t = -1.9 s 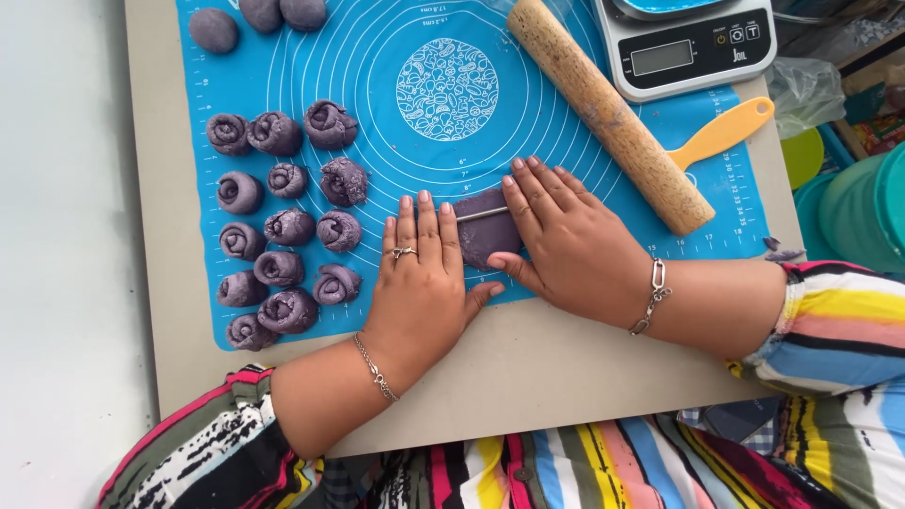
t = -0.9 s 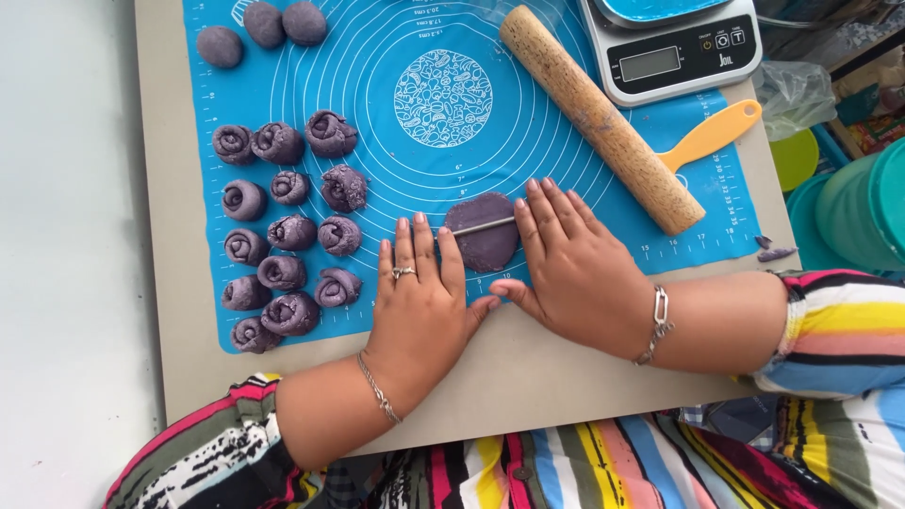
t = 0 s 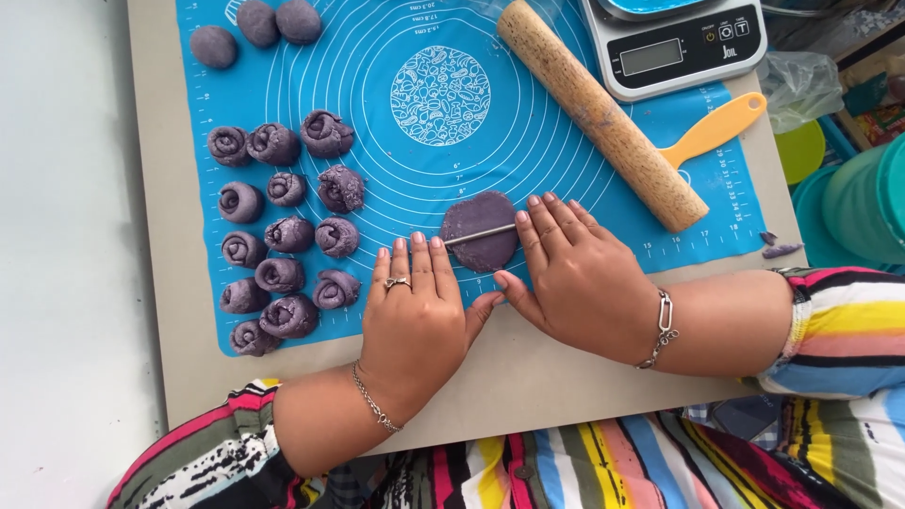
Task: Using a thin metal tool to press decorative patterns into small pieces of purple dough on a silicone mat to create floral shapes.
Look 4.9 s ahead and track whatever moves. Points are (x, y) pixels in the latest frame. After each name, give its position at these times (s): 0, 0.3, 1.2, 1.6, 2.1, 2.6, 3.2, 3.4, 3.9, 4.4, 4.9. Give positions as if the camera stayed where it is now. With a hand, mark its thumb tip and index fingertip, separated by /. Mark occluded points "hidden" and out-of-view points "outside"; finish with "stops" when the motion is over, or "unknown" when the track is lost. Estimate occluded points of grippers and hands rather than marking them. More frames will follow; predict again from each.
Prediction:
thin metal rod: (478, 236) (476, 221) (476, 231) (475, 225) (478, 239) (477, 230) (470, 224) (468, 208) (471, 218) (471, 226) (464, 195)
left hand: (500, 296)/(438, 239) (497, 282)/(435, 212) (498, 296)/(438, 232) (492, 286)/(437, 223) (495, 299)/(443, 246) (507, 304)/(440, 235) (506, 296)/(434, 222) (503, 276)/(428, 198) (503, 296)/(428, 222) (515, 317)/(438, 232) (500, 268)/(420, 184)
right hand: (497, 283)/(517, 214) (494, 267)/(510, 192) (490, 287)/(509, 205) (490, 277)/(505, 195) (496, 297)/(513, 220) (496, 300)/(516, 220) (496, 289)/(517, 199) (486, 265)/(507, 172) (492, 278)/(508, 188) (497, 293)/(513, 205) (486, 235)/(484, 159)

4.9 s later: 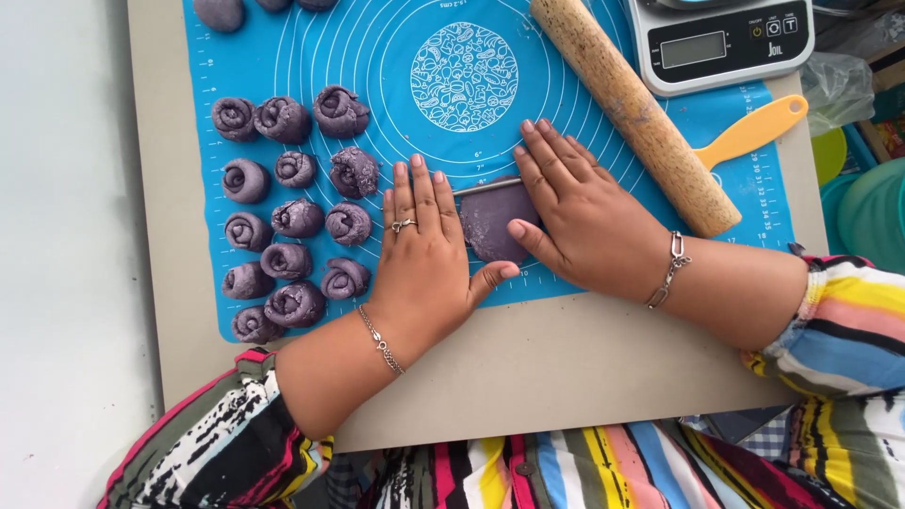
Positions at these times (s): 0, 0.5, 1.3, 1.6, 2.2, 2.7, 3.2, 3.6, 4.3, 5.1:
thin metal rod: (486, 187) (486, 205) (487, 186) (486, 181) (488, 195) (457, 166) (446, 208) (448, 210) (497, 225) (502, 239)
flat purple dough piece: (498, 222) (498, 222) (498, 222) (498, 222) (498, 222) (498, 222) (500, 228) (508, 251) (504, 230) (504, 230)
left hand: (519, 265)/(439, 172) (520, 292)/(446, 207) (518, 279)/(451, 189) (506, 258)/(445, 175) (469, 240)/(462, 207) (495, 254)/(450, 201) (490, 246)/(475, 204) (484, 240)/(493, 216) (523, 292)/(470, 241) (533, 339)/(467, 243)
right hand: (508, 231)/(510, 150) (515, 260)/(516, 177) (510, 237)/(515, 152) (512, 218)/(511, 141) (578, 181)/(545, 178) (533, 201)/(525, 197) (529, 214)/(519, 227) (535, 221)/(534, 241) (578, 216)/(546, 212) (565, 271)/(547, 234)

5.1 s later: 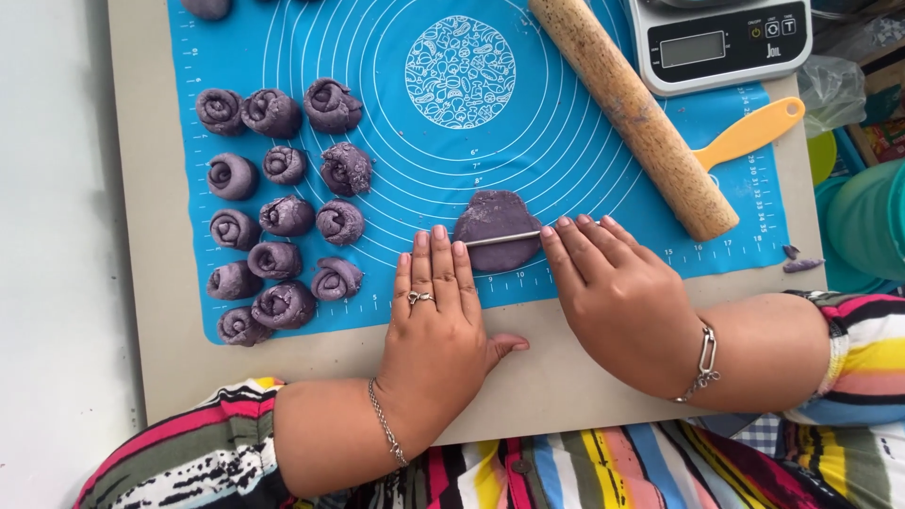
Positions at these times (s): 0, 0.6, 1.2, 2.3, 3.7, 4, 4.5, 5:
thin metal rod: (498, 239) (503, 217) (513, 229) (494, 183) (510, 244) (512, 255) (514, 266) (508, 238)
flat purple dough piece: (496, 230) (496, 230) (496, 230) (497, 226) (499, 238) (500, 249) (500, 259) (501, 239)
left hand: (527, 340)/(461, 243) (528, 308)/(463, 196) (536, 345)/(459, 240) (522, 271)/(436, 166) (530, 332)/(450, 249) (529, 343)/(452, 261) (525, 351)/(453, 275) (532, 334)/(451, 237)
right hand: (561, 272)/(543, 234) (555, 263)/(544, 205) (546, 280)/(539, 217) (513, 210)/(503, 133) (538, 317)/(541, 238) (543, 328)/(545, 253) (551, 334)/(547, 265) (528, 314)/(535, 221)

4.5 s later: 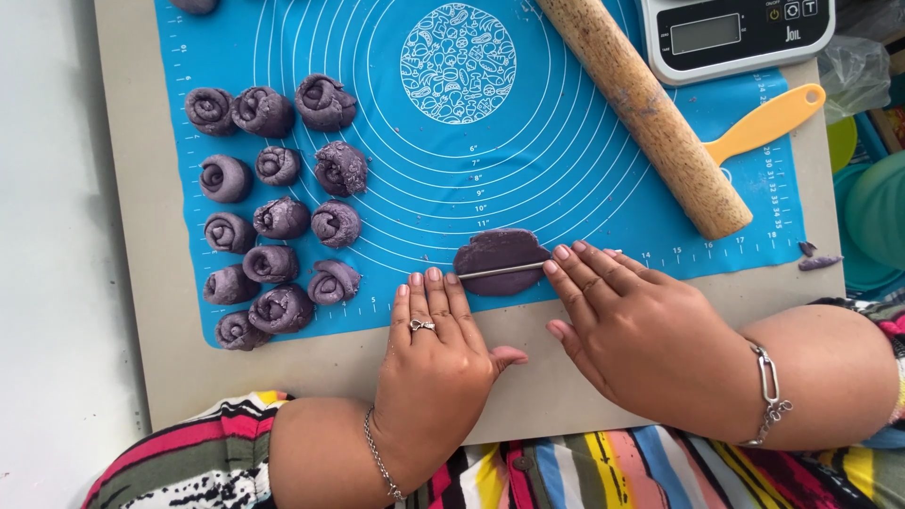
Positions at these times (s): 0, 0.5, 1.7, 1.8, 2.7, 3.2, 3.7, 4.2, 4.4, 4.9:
thin metal rod: (515, 269) (508, 240) (513, 165) (518, 162) (537, 255) (561, 236) (510, 214) (523, 220) (522, 219) (509, 190)
flat purple dough piece: (501, 262) (501, 241) (502, 243) (501, 244) (504, 236) (506, 234) (493, 221) (493, 221) (493, 221) (493, 212)
left hand: (527, 354)/(453, 278) (534, 337)/(450, 239) (510, 272)/(464, 199) (513, 279)/(463, 262) (530, 336)/(490, 261) (501, 273)/(474, 199) (500, 282)/(469, 296) (535, 333)/(473, 248) (542, 335)/(470, 237) (542, 299)/(457, 191)
right hand: (552, 339)/(549, 267) (530, 318)/(536, 222) (564, 163)/(548, 164) (541, 179)/(553, 168) (555, 234)/(513, 185) (559, 222)/(527, 187) (562, 209)/(530, 200) (543, 236)/(535, 216) (550, 264)/(530, 221) (520, 254)/(513, 169)

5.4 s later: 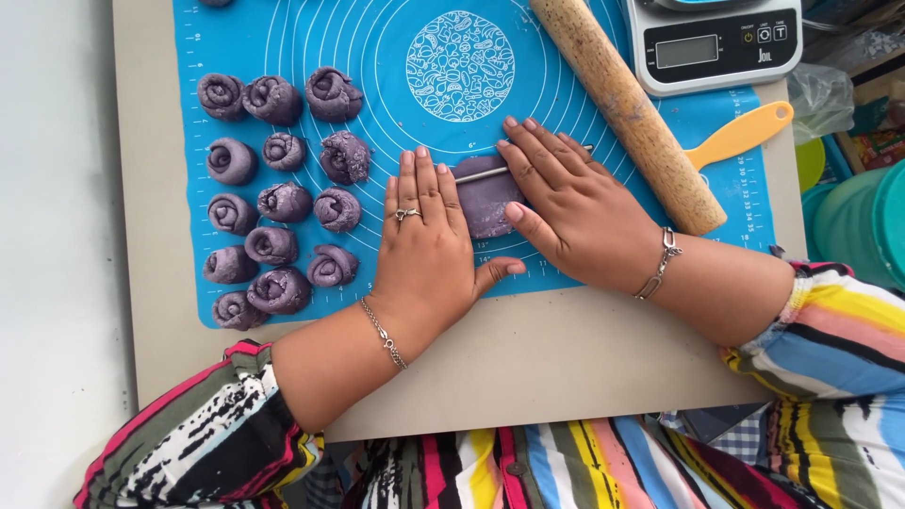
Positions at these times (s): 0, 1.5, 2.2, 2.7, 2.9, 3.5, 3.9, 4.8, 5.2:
thin metal rod: (498, 171) (487, 145) (518, 121) (498, 191) (501, 199) (500, 236) (493, 236) (496, 210) (487, 192)
flat purple dough piece: (486, 198) (484, 181) (503, 189) (492, 228) (494, 224) (483, 224) (483, 224) (483, 216) (482, 208)
left hand: (525, 261)/(444, 161) (506, 194)/(427, 112) (483, 207)/(477, 179) (447, 209)/(485, 191) (468, 224)/(483, 194) (512, 318)/(458, 235) (524, 332)/(462, 238) (532, 306)/(453, 211) (519, 270)/(439, 180)
right hand: (507, 215)/(496, 144) (520, 141)/(509, 136) (541, 154)/(547, 150) (521, 208)/(526, 205) (528, 208)/(528, 196) (534, 228)/(524, 222) (540, 270)/(528, 216) (503, 276)/(514, 189) (505, 233)/(497, 158)

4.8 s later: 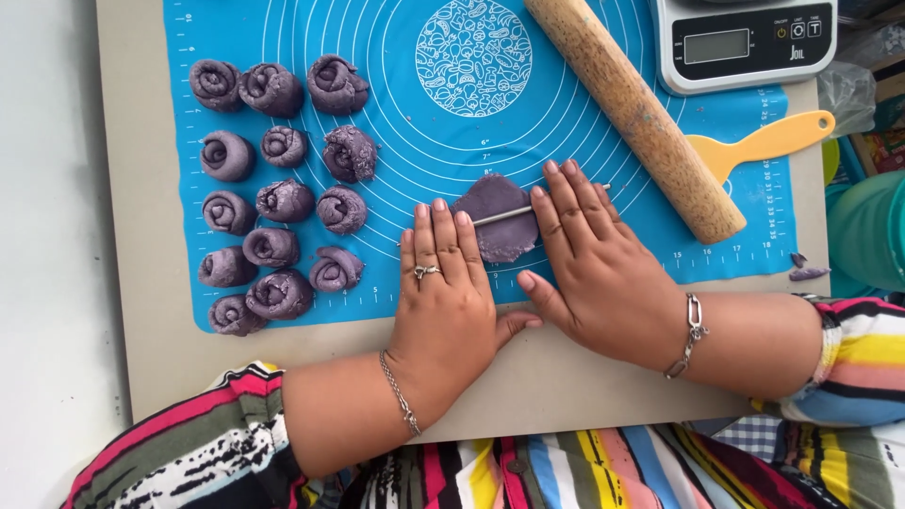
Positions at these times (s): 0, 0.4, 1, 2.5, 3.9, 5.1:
thin metal rod: (511, 213) (501, 197) (496, 177) (512, 248) (577, 188) (577, 188)
flat purple dough piece: (496, 219) (495, 211) (494, 201) (495, 221) (513, 215) (513, 215)
yellow plastic scraper: (759, 143) (759, 143) (759, 143) (759, 143) (749, 143) (708, 160)
left hand: (544, 313)/(464, 213) (533, 276)/(450, 179) (530, 234)/(436, 138) (538, 344)/(463, 258) (535, 248)/(522, 179) (567, 305)/(547, 203)
right hand: (518, 284)/(530, 191) (521, 240)/(514, 158) (514, 196)/(504, 117) (556, 320)/(551, 260) (789, 126)/(815, 103) (865, 139)/(873, 88)

